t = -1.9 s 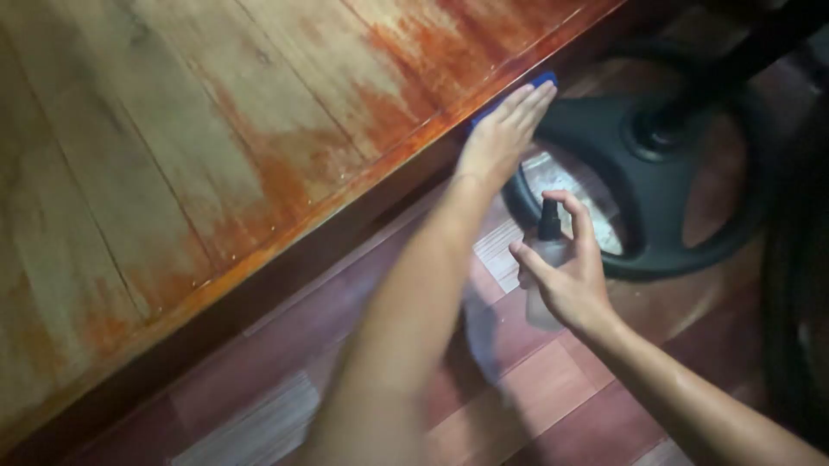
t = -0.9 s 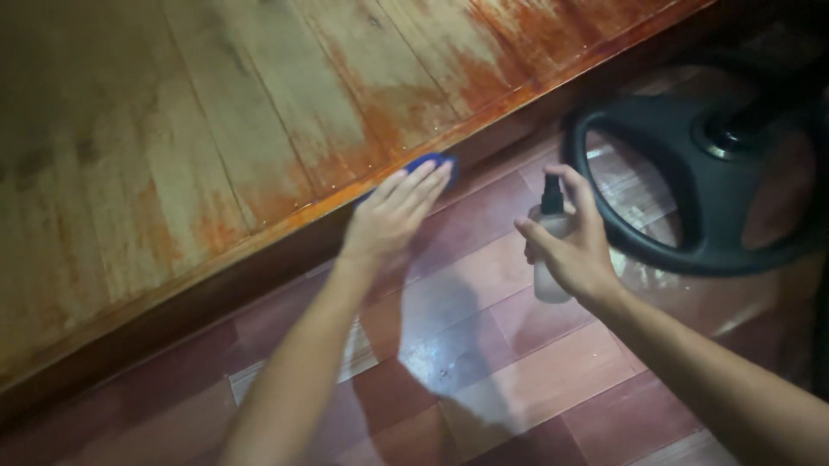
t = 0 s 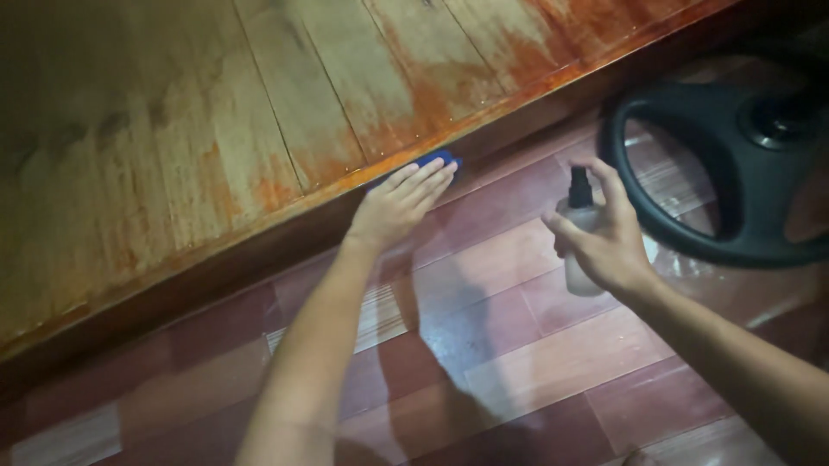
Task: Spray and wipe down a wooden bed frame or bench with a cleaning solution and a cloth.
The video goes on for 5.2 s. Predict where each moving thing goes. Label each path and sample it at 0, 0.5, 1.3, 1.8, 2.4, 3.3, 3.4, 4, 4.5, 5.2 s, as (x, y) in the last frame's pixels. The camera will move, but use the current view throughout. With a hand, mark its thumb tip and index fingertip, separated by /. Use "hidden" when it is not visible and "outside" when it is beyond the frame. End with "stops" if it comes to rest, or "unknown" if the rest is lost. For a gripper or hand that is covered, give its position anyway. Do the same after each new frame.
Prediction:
blue cleaning cloth: (420, 170) (454, 164) (360, 186) (350, 217) (417, 187) (380, 195) (379, 187) (433, 158) (376, 182) (351, 240)
small clear spray bottle with black nozzle: (583, 234) (564, 237) (534, 238) (539, 236) (523, 218) (522, 219) (534, 207) (535, 212) (460, 235) (423, 257)
left hand: (428, 197)/(449, 166) (455, 194)/(477, 164) (354, 218)/(376, 187) (371, 226)/(348, 203) (421, 191)/(408, 183) (381, 181)/(368, 188) (381, 180)/(365, 184) (439, 159)/(426, 151) (368, 177)/(355, 181) (323, 238)/(312, 245)
right hand: (546, 221)/(571, 164) (529, 222)/(551, 168) (503, 226)/(522, 169) (504, 232)/(502, 175) (488, 206)/(504, 148) (491, 210)/(498, 154) (499, 201)/(511, 145) (500, 208)/(511, 151) (427, 234)/(424, 184) (398, 255)/(392, 206)

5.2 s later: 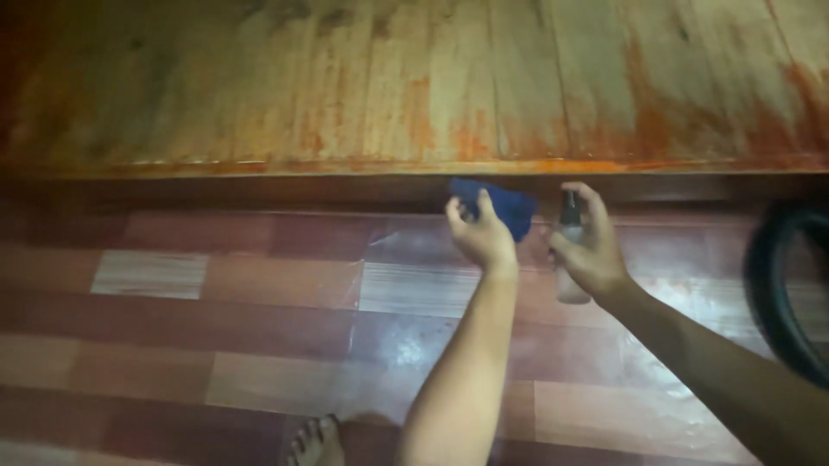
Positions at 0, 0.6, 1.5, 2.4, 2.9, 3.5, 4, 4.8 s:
blue cleaning cloth: (496, 206) (463, 191) (441, 132) (537, 152) (544, 165) (480, 198) (469, 221) (461, 147)
small clear spray bottle with black nozzle: (571, 249) (539, 247) (614, 236) (655, 257) (639, 252) (585, 262) (564, 256) (540, 229)
left hand: (476, 192)/(455, 195) (447, 180)/(427, 180) (445, 135)/(427, 127) (547, 169)/(539, 150) (545, 185)/(550, 162) (482, 196)/(461, 189) (429, 214)/(455, 198) (493, 162)/(485, 121)
right hand: (546, 237)/(563, 190) (509, 236)/(519, 186) (580, 220)/(602, 175) (621, 238)/(647, 189) (607, 237)/(630, 188) (557, 248)/(576, 200) (533, 243)/(548, 192) (511, 214)/(529, 167)

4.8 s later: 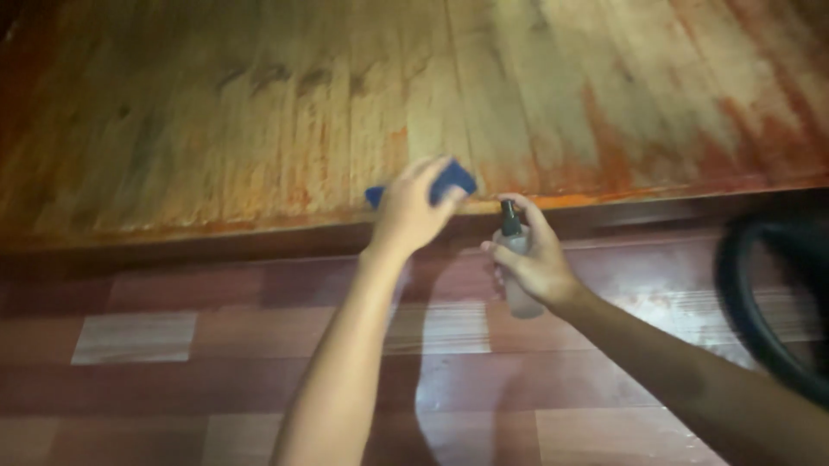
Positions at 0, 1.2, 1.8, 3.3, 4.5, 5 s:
blue cleaning cloth: (427, 186) (436, 205) (437, 194) (428, 188) (420, 110) (429, 168)
small clear spray bottle with black nozzle: (517, 260) (534, 261) (535, 256) (530, 252) (530, 261) (526, 262)
left hand: (461, 198)/(448, 159) (485, 188)/(480, 169) (500, 188)/(478, 169) (479, 187)/(456, 158) (422, 149)/(422, 96) (473, 203)/(462, 184)
right hand: (486, 248)/(497, 200) (502, 243)/(518, 201) (504, 240)/(521, 197) (501, 237)/(517, 191) (504, 249)/(512, 202) (501, 251)/(509, 206)

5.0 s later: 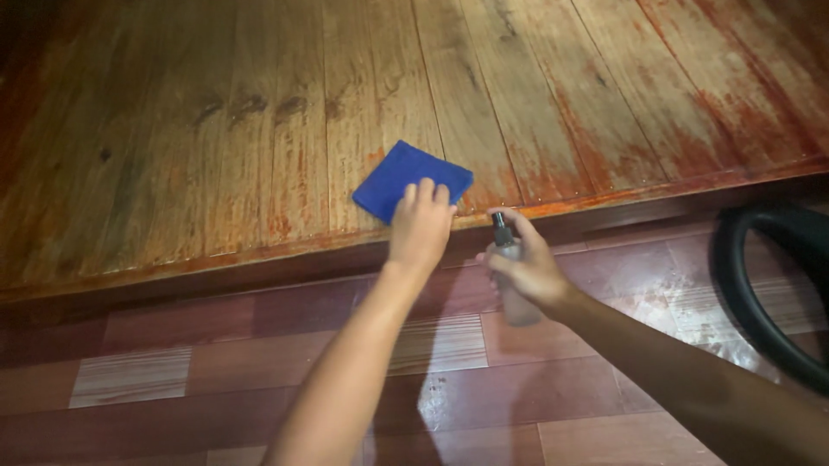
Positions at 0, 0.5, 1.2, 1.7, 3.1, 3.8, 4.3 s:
blue cleaning cloth: (411, 183) (398, 185) (388, 196) (395, 233) (390, 285) (333, 298) (349, 311)
small clear spray bottle with black nozzle: (512, 269) (510, 270) (516, 272) (531, 267) (448, 305) (477, 322) (455, 358)
left hand: (456, 214)/(445, 196) (376, 179)/(371, 169) (403, 208)/(378, 185) (399, 244)/(395, 239) (388, 276)/(375, 284) (315, 286)/(309, 292) (316, 305)/(310, 314)
right hand: (486, 260)/(491, 215) (481, 261)/(485, 215) (491, 262)/(493, 215) (508, 260)/(502, 212) (425, 307)/(409, 256) (460, 324)/(445, 268) (433, 358)/(417, 308)

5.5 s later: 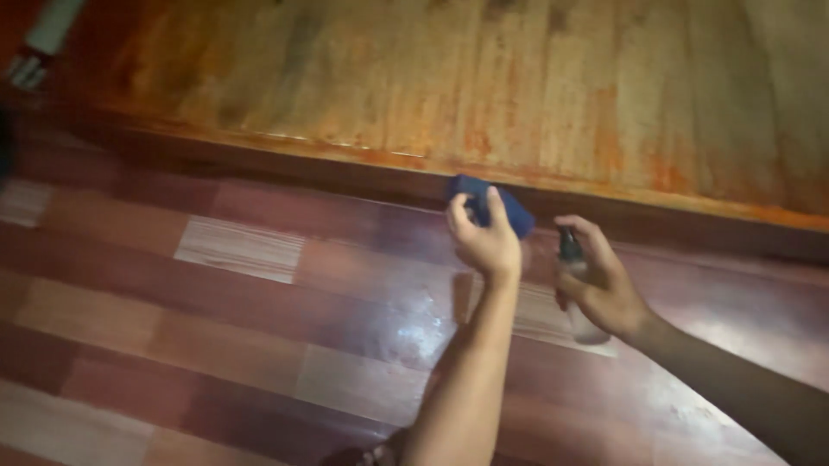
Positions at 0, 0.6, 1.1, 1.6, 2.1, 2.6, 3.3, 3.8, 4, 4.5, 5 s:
blue cleaning cloth: (491, 206) (568, 176) (597, 158) (585, 155) (576, 170) (463, 194) (403, 199) (385, 196) (408, 208) (380, 192) (437, 186)
small clear spray bottle with black nozzle: (579, 287) (686, 243) (724, 242) (760, 266) (686, 239) (554, 263) (533, 277) (499, 270) (506, 266) (528, 251) (539, 240)
left hand: (488, 192)/(465, 197) (586, 169)/(565, 167) (621, 152)/(599, 151) (605, 169)/(596, 155) (580, 188)/(576, 169) (459, 182)/(435, 180) (399, 188)/(379, 184) (405, 193)/(390, 186) (409, 195)/(392, 189) (360, 178)/(340, 189) (428, 167)/(410, 176)
right hand: (555, 279)/(559, 223) (653, 230)/(673, 171) (696, 227)/(725, 166) (726, 247)/(750, 193) (654, 229)/(663, 175) (523, 256)/(524, 197) (511, 267)/(507, 212) (468, 263)/(468, 205) (475, 262)/(477, 204) (505, 246)/(502, 190) (514, 235)/(514, 180)

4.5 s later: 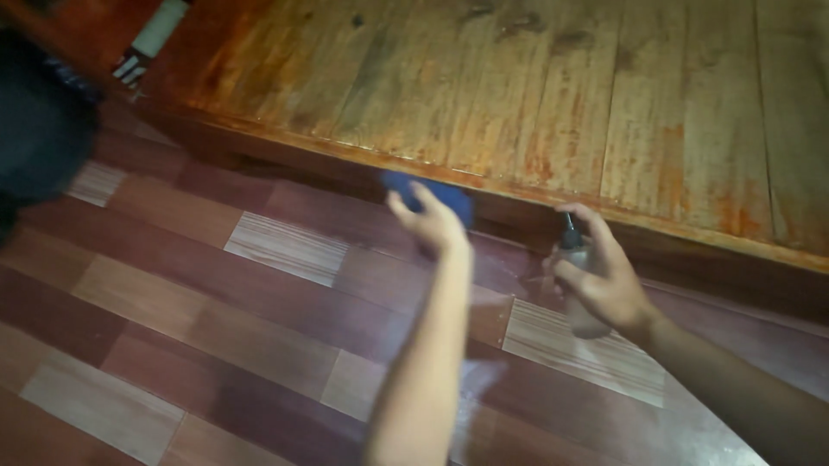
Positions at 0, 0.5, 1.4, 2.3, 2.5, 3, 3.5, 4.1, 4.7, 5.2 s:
blue cleaning cloth: (430, 198) (488, 198) (528, 202) hidden hidden hidden hidden hidden hidden hidden
small clear spray bottle with black nozzle: (580, 278) (593, 268) (686, 281) hidden hidden hidden hidden hidden hidden hidden
left hand: (413, 182)/(390, 190) (483, 179)/(461, 185) (495, 153)/(525, 149) unknown
right hand: (556, 270)/(559, 211) (565, 260)/(574, 202) (666, 274)/(660, 181) unknown

